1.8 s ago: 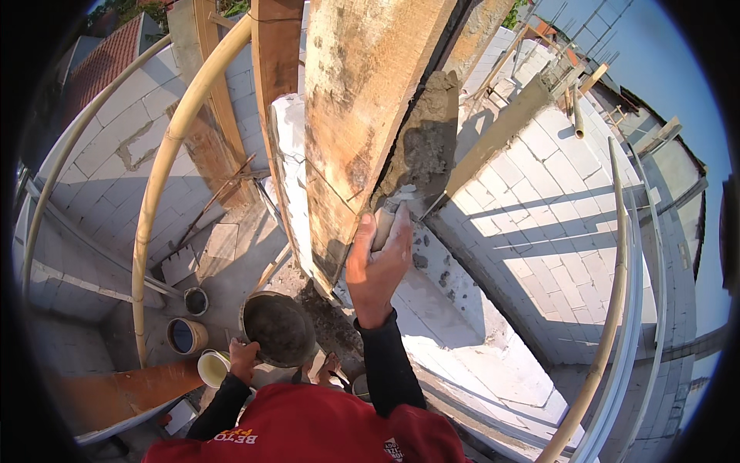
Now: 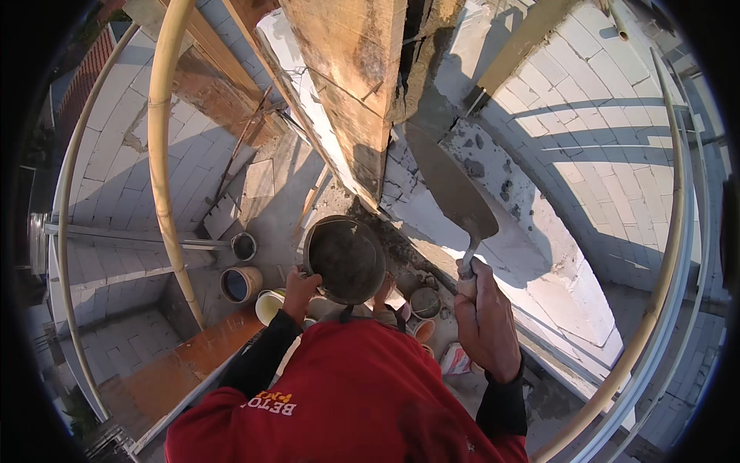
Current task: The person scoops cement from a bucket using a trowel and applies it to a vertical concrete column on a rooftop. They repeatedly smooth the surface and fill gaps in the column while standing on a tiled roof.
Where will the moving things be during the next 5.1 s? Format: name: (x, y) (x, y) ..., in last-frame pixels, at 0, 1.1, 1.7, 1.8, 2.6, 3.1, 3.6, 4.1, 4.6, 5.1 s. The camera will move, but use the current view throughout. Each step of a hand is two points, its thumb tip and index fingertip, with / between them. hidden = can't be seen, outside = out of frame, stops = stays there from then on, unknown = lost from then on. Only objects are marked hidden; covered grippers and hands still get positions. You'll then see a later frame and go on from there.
dark cement bucket: (345, 259) (359, 252) (341, 252) (335, 255) (334, 258) (356, 255) (366, 254) (352, 257) (362, 252) (334, 258)
trowel with wooden handle: (467, 218) (364, 277) (521, 242) (586, 235) (504, 187) (473, 176) (405, 267) (363, 286) (401, 276) (582, 182)
left hand: (319, 275)/(311, 264) (331, 270)/(318, 255) (316, 268)/(307, 260) (312, 272)/(303, 263) (312, 278)/(303, 270) (334, 273)/(325, 264) (341, 269)/(329, 248) (324, 273)/(315, 258) (334, 265)/(327, 253) (306, 274)/(298, 262)
right hand: (452, 287)/(465, 255) (379, 302)/(379, 301) (492, 333)/(476, 290) (539, 308)/(529, 253) (488, 242)/(482, 218) (450, 258)/(467, 232) (412, 277)/(421, 268) (382, 305)/(383, 310) (419, 315)/(409, 321) (506, 207)/(511, 182)

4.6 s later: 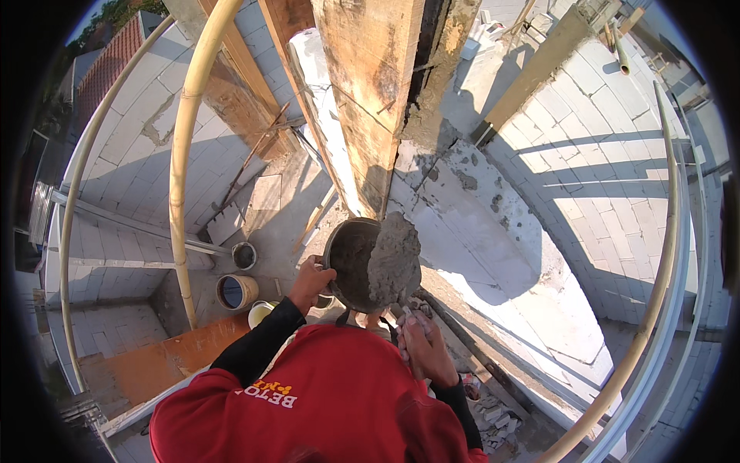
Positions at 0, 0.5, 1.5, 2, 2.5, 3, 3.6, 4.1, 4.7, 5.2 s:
dark cement bucket: (361, 264) (333, 267) (322, 268) (342, 263) (353, 255) (363, 258) (370, 263) (368, 263) (362, 258) (347, 256)
trowel with wooden handle: (397, 284) (559, 191) (409, 173) (436, 169) (435, 223) (389, 270) (370, 294) (380, 287) (449, 273) (449, 80)
left hand: (333, 273)/(328, 262) (306, 279)/(299, 268) (298, 282)/(292, 274) (318, 275)/(311, 266) (325, 268)/(319, 257) (330, 266)/(323, 247) (342, 270)/(333, 255) (339, 274)/(331, 261) (334, 265)/(328, 257) (325, 273)/(317, 264)
right hand: (411, 321)/(400, 327) (490, 209)/(498, 193) (380, 208)/(390, 204) (396, 225)/(420, 211) (416, 287)/(427, 271) (391, 276)/(398, 268) (381, 311)/(381, 307) (392, 312)/(389, 312) (458, 334)/(437, 326) (425, 123)/(466, 108)

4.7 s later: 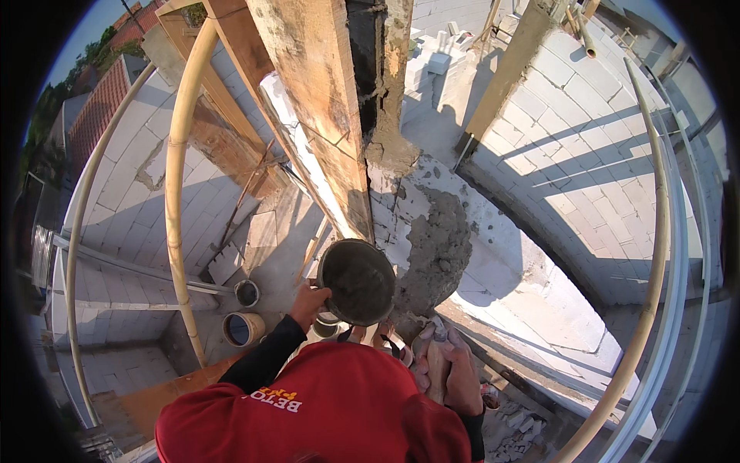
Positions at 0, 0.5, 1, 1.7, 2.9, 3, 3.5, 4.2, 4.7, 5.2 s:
dark cement bucket: (356, 281) (342, 281) (345, 285) (348, 298) (346, 274) (352, 277) (366, 278) (315, 286) (350, 287) (381, 291)
trowel with wooden handle: (430, 284) (401, 103) (406, 217) (398, 295) (352, 305) (359, 306) (404, 299) (403, 120) (399, 287) (418, 298)
left hand: (330, 290)/(324, 283) (322, 298)/(314, 291) (324, 303)/(318, 295) (320, 312)/(315, 301) (314, 292)/(303, 276) (319, 292)/(311, 278) (338, 289)/(332, 280) (296, 303)/(289, 297) (332, 304)/(321, 294) (361, 305)/(350, 287)
right hand: (445, 341)/(425, 335) (384, 147)/(420, 127) (409, 251)/(395, 249) (398, 310)/(405, 306) (365, 328)/(371, 321) (372, 326)/(375, 324) (414, 338)/(402, 343) (394, 172)/(427, 150) (417, 314)/(425, 305) (419, 305)/(430, 301)

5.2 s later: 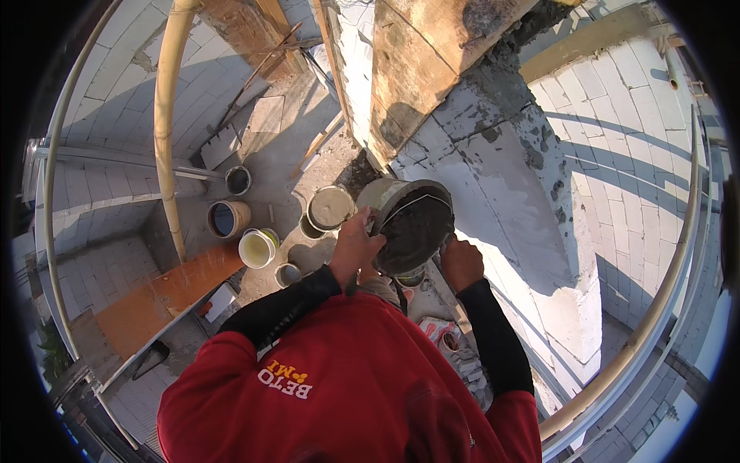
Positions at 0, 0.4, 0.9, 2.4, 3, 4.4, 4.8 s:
dark cement bucket: (406, 225) (378, 215) (383, 200) (352, 204) (364, 207) (364, 185) (377, 198)
trowel with wooden handle: (439, 240) (372, 238) (381, 223) (503, 196) (511, 141) (400, 196) (387, 235)
left hand: (379, 235)/(371, 210) (342, 227)/(337, 201) (342, 215)/(334, 193) (320, 220)/(312, 207) (337, 219)/(326, 205) (320, 199)/(313, 182) (348, 220)/(340, 190)
right hand: (439, 248)/(451, 247) (378, 258)/(381, 247) (387, 256)/(390, 246) (493, 238)/(468, 211) (464, 204)/(459, 196) (415, 237)/(425, 228) (398, 251)/(405, 251)

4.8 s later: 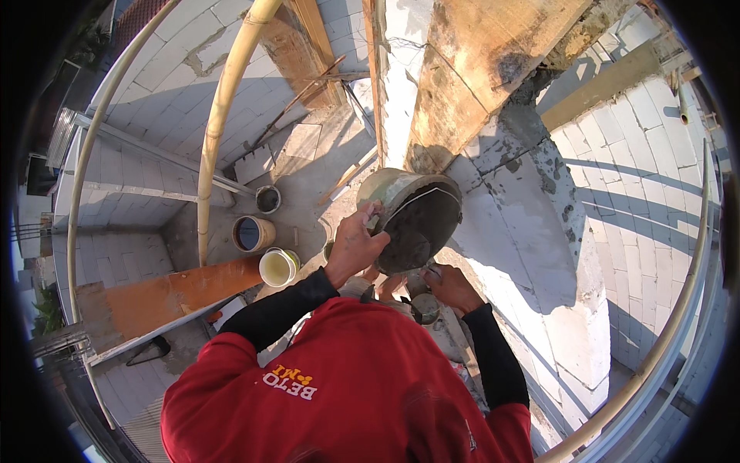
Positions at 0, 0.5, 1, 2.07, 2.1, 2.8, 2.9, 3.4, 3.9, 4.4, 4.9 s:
dark cement bucket: (410, 219) (394, 210) (419, 230) (350, 226) (352, 227) (388, 230) (398, 229) (406, 222) (403, 224) (382, 220) (371, 223)
trowel with wooden handle: (415, 257) (382, 239) (424, 255) (629, 144) (621, 150) (505, 134) (518, 141) (523, 177) (439, 229) (410, 234) (399, 214)
left hand: (384, 235)/(378, 209) (355, 224)/(346, 201) (382, 236)/(376, 221) (320, 241)/(311, 233) (323, 240)/(313, 232) (368, 235)/(361, 223) (369, 236)/(361, 224) (378, 229)/(367, 220) (384, 235)/(374, 208) (348, 227)/(347, 205) (325, 232)/(320, 207)
right hand: (423, 272)/(429, 274) (397, 269)/(397, 272) (428, 285)/(422, 294) (562, 166)/(571, 151) (562, 179)/(565, 161) (445, 169)/(479, 146) (476, 180)/(489, 165) (481, 220)/(486, 207) (440, 247)/(447, 237) (419, 247)/(424, 236) (397, 244)/(403, 236)

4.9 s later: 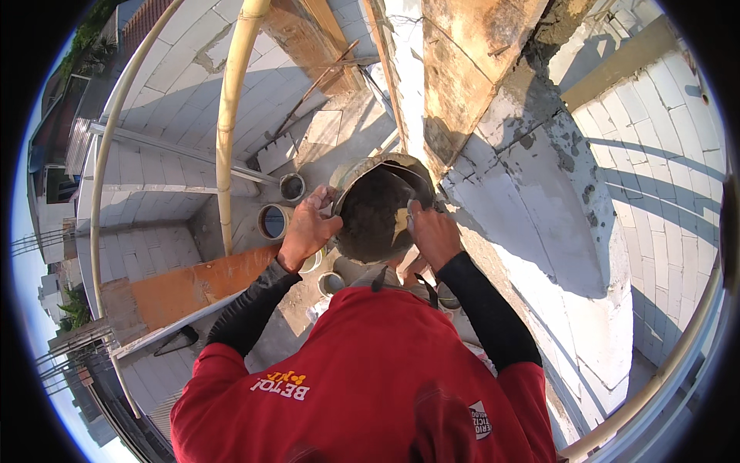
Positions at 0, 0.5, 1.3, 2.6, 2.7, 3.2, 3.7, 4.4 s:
dark cement bucket: (383, 207) (380, 190) (400, 186) (347, 213) (362, 212) (410, 205) (423, 187) (388, 182)
trowel with wooden handle: (412, 197) (423, 195) (413, 225) (554, 180) (552, 176) (547, 167) (422, 202) (383, 215)
left hand: (335, 219)/(330, 193) (338, 199)/(332, 170) (356, 198)/(350, 181) (323, 206)/(314, 198) (335, 204)/(323, 195) (387, 186)/(376, 172) (384, 171)/(378, 157) (354, 176)/(348, 147)
right hand: (411, 228)/(417, 220) (423, 232)/(432, 225) (423, 265)/(414, 266) (550, 219)/(527, 209) (548, 208)/(521, 202) (506, 234)/(525, 212) (433, 230)/(441, 218) (398, 235)/(399, 232)

